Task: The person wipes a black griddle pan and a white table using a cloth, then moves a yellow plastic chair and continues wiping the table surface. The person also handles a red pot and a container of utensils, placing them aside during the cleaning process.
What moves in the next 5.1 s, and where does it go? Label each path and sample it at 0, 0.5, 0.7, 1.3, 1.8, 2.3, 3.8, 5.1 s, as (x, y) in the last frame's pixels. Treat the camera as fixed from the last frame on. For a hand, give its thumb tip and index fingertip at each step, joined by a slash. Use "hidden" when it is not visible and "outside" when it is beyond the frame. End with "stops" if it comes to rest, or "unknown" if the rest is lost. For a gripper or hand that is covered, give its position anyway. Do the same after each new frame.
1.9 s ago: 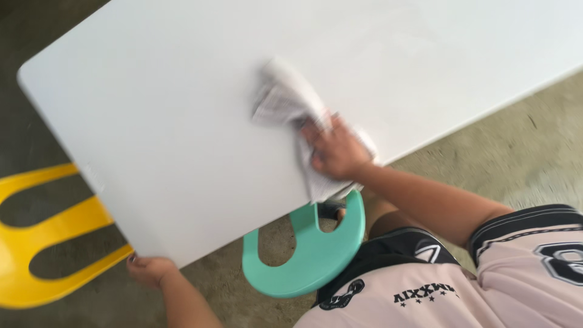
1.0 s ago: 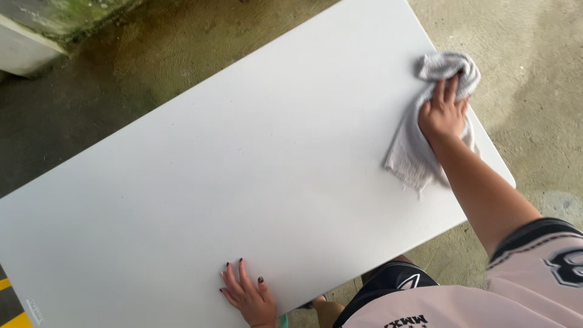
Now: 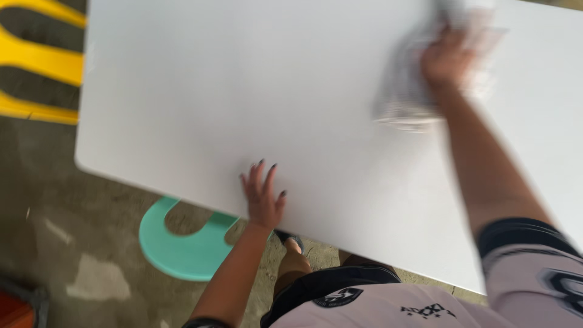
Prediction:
white cloth: (428, 77) (381, 204) (290, 164) (109, 132) (132, 104) (109, 109) stops
yellow plastic chair: (38, 59) (38, 59) (38, 59) (38, 59) (118, 62) (90, 76) outside (371, 240)
teal plastic chair: (191, 244) (191, 244) (191, 244) (191, 244) (191, 244) (191, 244) (191, 244) (217, 219)
left hand: (285, 191)/(272, 167) (184, 269)/(173, 245) (114, 313)/(104, 289) (62, 197)/(42, 179) (31, 79)/(32, 68) (29, 77)/(26, 69) (169, 254)/(181, 249) (215, 228)/(235, 220)
right hand: (429, 41)/(448, 12) (372, 175)/(385, 145) (280, 172)/(282, 138) (135, 133)/(126, 104) (152, 89)/(158, 59) (106, 270)/(121, 252) outside (376, 277)/(378, 261)

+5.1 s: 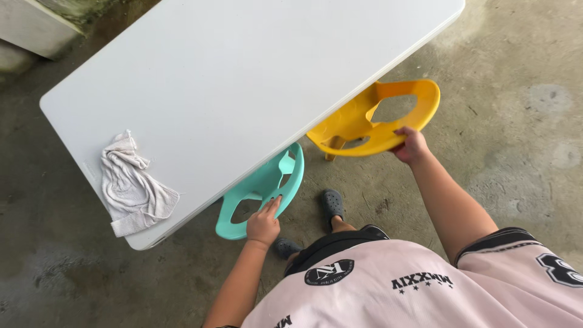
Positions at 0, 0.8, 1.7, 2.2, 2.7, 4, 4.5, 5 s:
white cloth: (133, 187) (133, 187) (159, 208) (286, 119) (317, 85) hidden (197, 152) (321, 77)
teal plastic chair: (262, 190) (261, 182) (284, 196) stops
left hand: (274, 217)/(279, 195) (268, 214)/(271, 190) (138, 278)/(117, 267) (155, 218)/(130, 213) (140, 226)/(130, 222) (138, 243)/(129, 240) (136, 234)/(124, 231) unknown
right hand: (397, 129)/(389, 125) (387, 129)/(390, 122) (152, 232)/(146, 211) (291, 122)/(290, 99) (312, 72)/(322, 51) unknown

